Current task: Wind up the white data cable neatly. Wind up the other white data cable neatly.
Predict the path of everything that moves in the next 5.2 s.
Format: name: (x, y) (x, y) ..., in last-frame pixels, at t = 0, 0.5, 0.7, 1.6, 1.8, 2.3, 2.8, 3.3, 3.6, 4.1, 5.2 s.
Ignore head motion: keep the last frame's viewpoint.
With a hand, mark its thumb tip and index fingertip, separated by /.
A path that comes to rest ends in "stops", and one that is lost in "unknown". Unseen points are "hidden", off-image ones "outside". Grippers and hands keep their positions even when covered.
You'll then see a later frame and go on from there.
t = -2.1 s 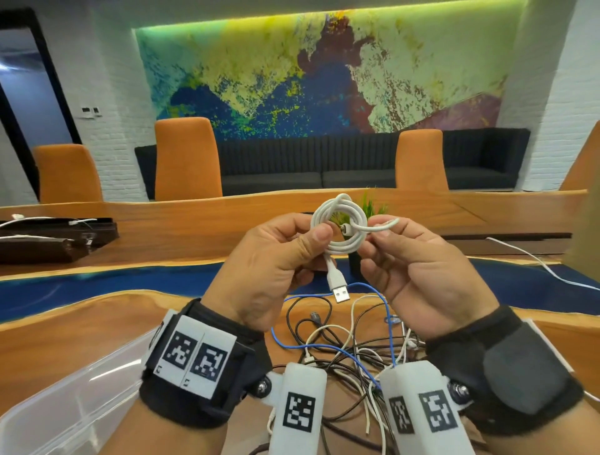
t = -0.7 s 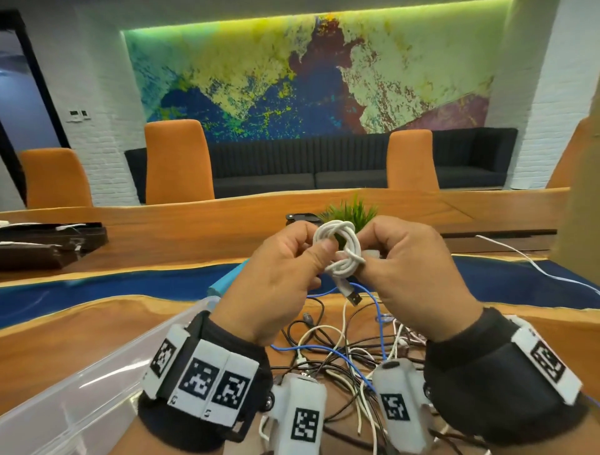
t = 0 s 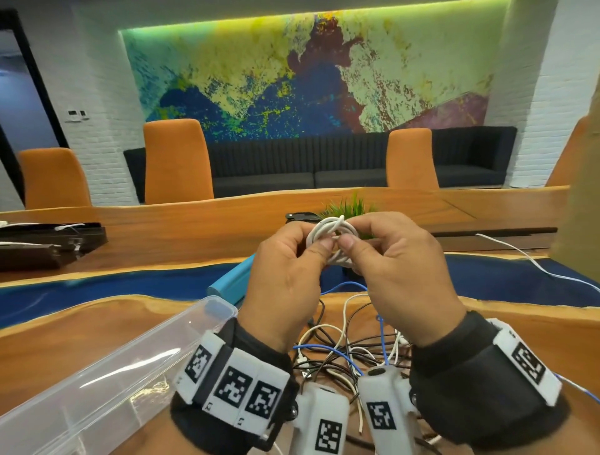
white USB data cable: (332, 238) (333, 239) (330, 243) (345, 246) (351, 258) (343, 273) (395, 266) (534, 297) (509, 354) (512, 369) (512, 369)
left hand: (330, 235)/(341, 233) (331, 235)/(332, 239) (327, 240)/(337, 240) (341, 239)/(353, 238) (347, 255)/(351, 243) (336, 258)/(348, 275) (386, 258)/(381, 239) (375, 253)/(360, 241) (296, 235)/(306, 235) (261, 216)/(277, 219) (278, 196)/(299, 215)
right hand: (343, 235)/(336, 227) (344, 237)/(336, 235) (340, 242)/(332, 236) (359, 225)/(359, 229) (373, 218)/(373, 224) (378, 228)/(367, 233) (393, 252)/(398, 239) (532, 290)/(538, 288) (522, 343)/(519, 341) (324, 311)/(326, 315) (313, 197)/(316, 199)

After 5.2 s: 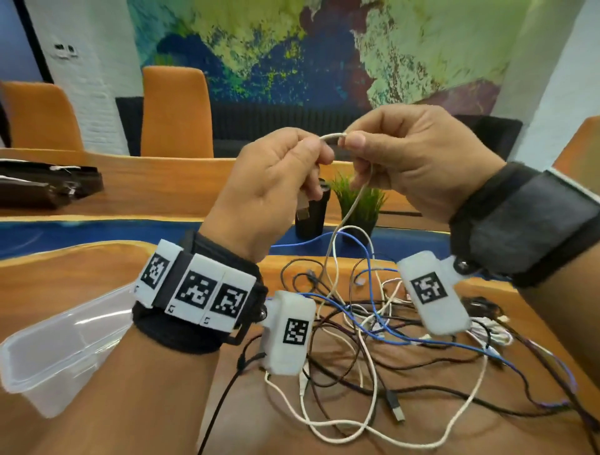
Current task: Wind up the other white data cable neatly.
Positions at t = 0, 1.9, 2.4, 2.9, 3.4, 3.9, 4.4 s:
off-white USB data cable: (349, 159) hidden hidden (403, 100) (341, 193) (367, 207) (354, 218)
tangle of blue, black and white cables: (366, 328) (366, 328) (366, 328) (366, 328) (366, 328) (366, 328) (352, 331)

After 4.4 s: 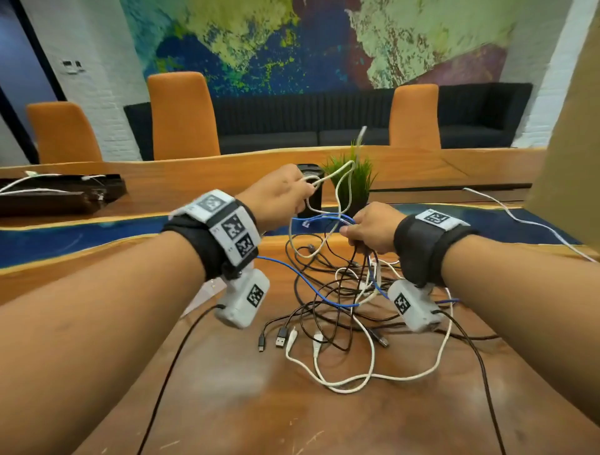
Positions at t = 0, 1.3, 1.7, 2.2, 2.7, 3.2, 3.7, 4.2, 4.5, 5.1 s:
off-white USB data cable: (330, 192) (324, 94) (337, 181) (352, 80) (319, 146) (304, 148) (312, 145) (304, 141) (293, 140) (321, 171)
tangle of blue, black and white cables: (342, 286) (355, 281) stops
left hand: (311, 185)/(308, 194) (285, 34)/(285, 58) (306, 107)/(314, 126) (294, 89)/(309, 98) (314, 136)/(324, 138) (295, 129)/(308, 136) (303, 141)/(317, 147) (298, 147)/(319, 153) (276, 129)/(298, 134) (320, 179)/(331, 190)
right hand: (341, 228)/(351, 244) (371, 181)/(372, 191) (471, 50)/(459, 58) (350, 77)/(344, 88) (323, 154)/(340, 166) (327, 171)/(322, 181) (325, 105)/(323, 108) (313, 109)/(314, 118) (327, 167)/(320, 178) (337, 135)/(339, 141)

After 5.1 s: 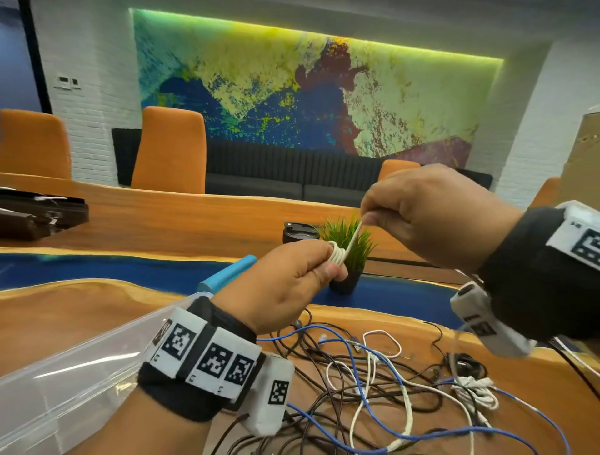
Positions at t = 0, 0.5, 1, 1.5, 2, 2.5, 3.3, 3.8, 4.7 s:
off-white USB data cable: (337, 252) (323, 257) (330, 249) (365, 259) (285, 220) (303, 224) (347, 256) (305, 230) (280, 231)
left hand: (337, 263)/(346, 276) (310, 236)/(319, 252) (311, 216)/(324, 230) (360, 252)/(361, 240) (271, 207)/(274, 200) (291, 215)/(297, 208) (333, 242)/(338, 236) (290, 219)/(295, 211) (265, 227)/(278, 225)
right hand: (363, 215)/(362, 220) (344, 242)/(332, 202) (338, 226)/(323, 215) (378, 235)/(364, 223) (376, 262)/(364, 262) (409, 236)/(395, 230) (364, 240)/(340, 243) (362, 278)/(352, 245) (398, 267)/(383, 263)

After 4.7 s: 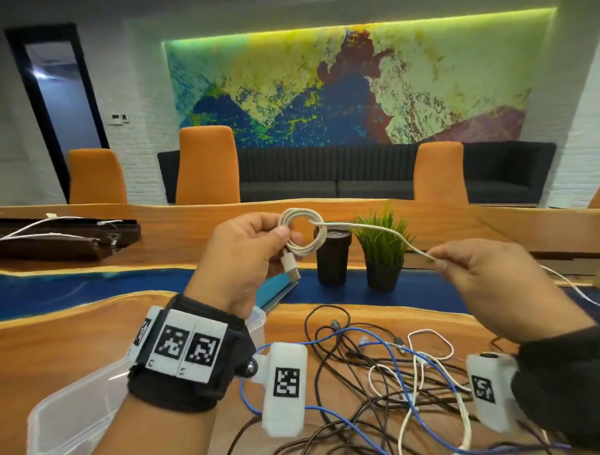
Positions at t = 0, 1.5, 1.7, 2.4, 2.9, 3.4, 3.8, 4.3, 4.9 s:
off-white USB data cable: (303, 232) (319, 207) (294, 215) (347, 247) (350, 245) (361, 259) (377, 287) (361, 267) (382, 268)
left hand: (286, 230)/(299, 226) (303, 206)/(309, 195) (281, 207)/(289, 195) (337, 230)/(353, 229) (339, 239)/(353, 235) (357, 250)/(364, 232) (368, 274)/(386, 264) (352, 247)/(368, 244) (369, 244)/(380, 233)
right hand: (437, 259)/(419, 257) (373, 285)/(361, 275) (383, 294)/(381, 303) (411, 233)/(399, 238) (356, 275)/(344, 248) (369, 261)/(364, 256) (391, 270)/(380, 278) (389, 262)/(385, 252) (391, 238)/(372, 250)

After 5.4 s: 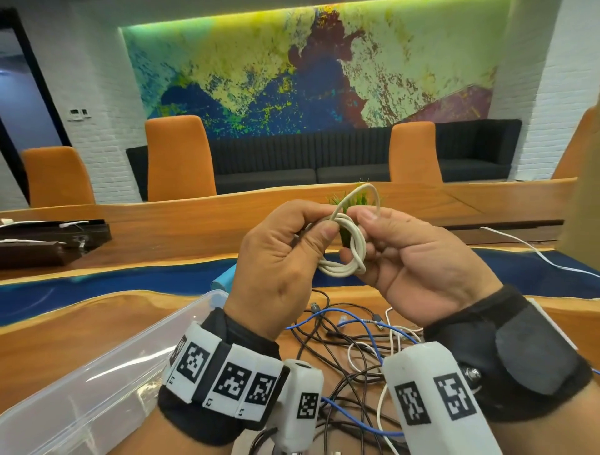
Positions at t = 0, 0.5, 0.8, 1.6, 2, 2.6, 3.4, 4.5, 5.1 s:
off-white USB data cable: (343, 244) (344, 247) (351, 253) (337, 236) (338, 240) (335, 248) (330, 237) (357, 249) (343, 242)
left hand: (328, 224)/(337, 213) (332, 226)/(346, 215) (340, 232)/(353, 221) (325, 219)/(336, 208) (319, 228)/(342, 205) (323, 231)/(345, 195) (308, 220)/(324, 214) (347, 226)/(354, 232) (331, 217)/(338, 216)
right hand: (361, 216)/(341, 214) (357, 233)/(350, 232) (361, 227)/(355, 229) (338, 239)/(331, 247) (331, 246)/(334, 251) (357, 244)/(347, 250) (338, 227)/(335, 229) (376, 212)/(359, 219) (362, 231)/(349, 229)

